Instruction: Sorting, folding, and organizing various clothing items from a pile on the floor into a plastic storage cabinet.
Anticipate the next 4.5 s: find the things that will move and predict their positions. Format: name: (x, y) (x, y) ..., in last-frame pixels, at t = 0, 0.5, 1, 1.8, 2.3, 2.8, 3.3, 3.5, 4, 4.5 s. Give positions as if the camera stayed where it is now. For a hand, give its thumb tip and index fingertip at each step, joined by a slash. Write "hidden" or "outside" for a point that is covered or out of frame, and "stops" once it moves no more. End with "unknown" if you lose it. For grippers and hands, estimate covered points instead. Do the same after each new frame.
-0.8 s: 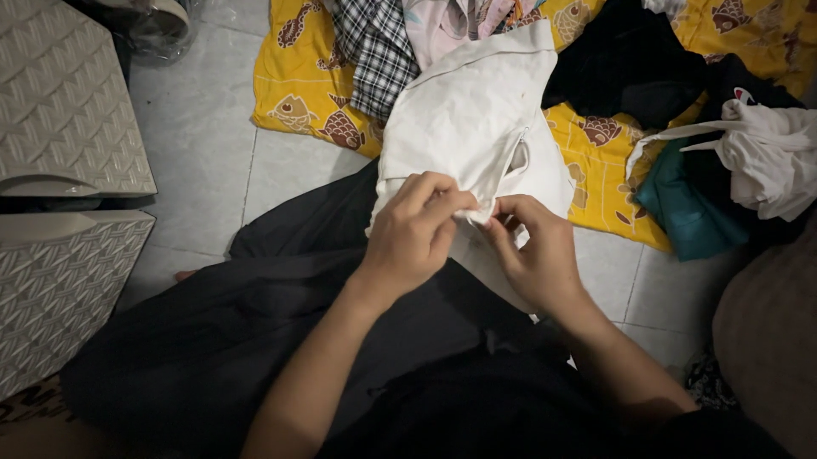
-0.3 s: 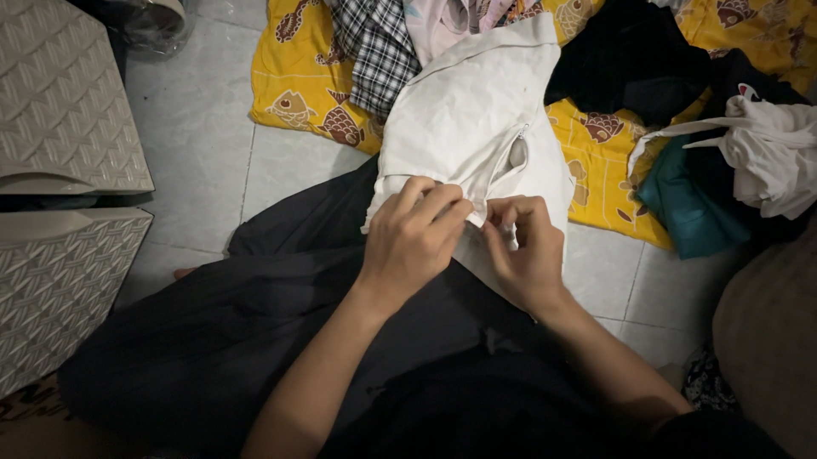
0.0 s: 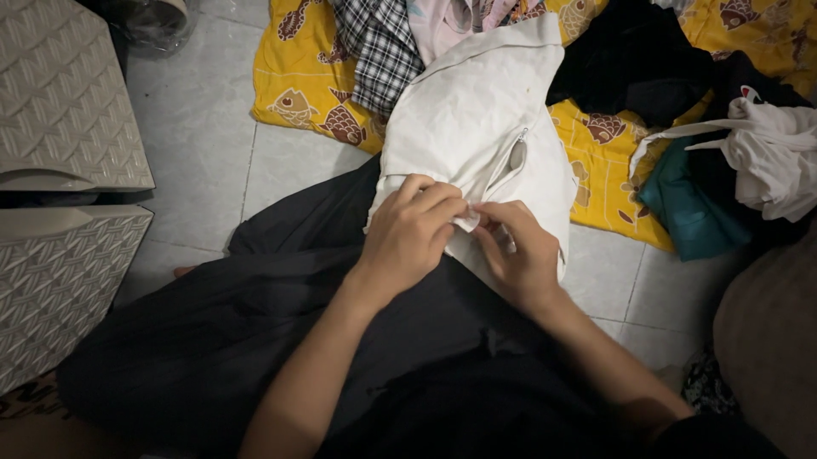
right hand: (472, 226)/(475, 216) (463, 217)/(464, 211) (454, 227)/(467, 225) (475, 218)/(475, 219) (476, 218)/(477, 221) (467, 224)/(469, 202) (458, 222)/(460, 213) (463, 215)/(466, 211) (476, 216)/(472, 220) (480, 210)/(480, 212)

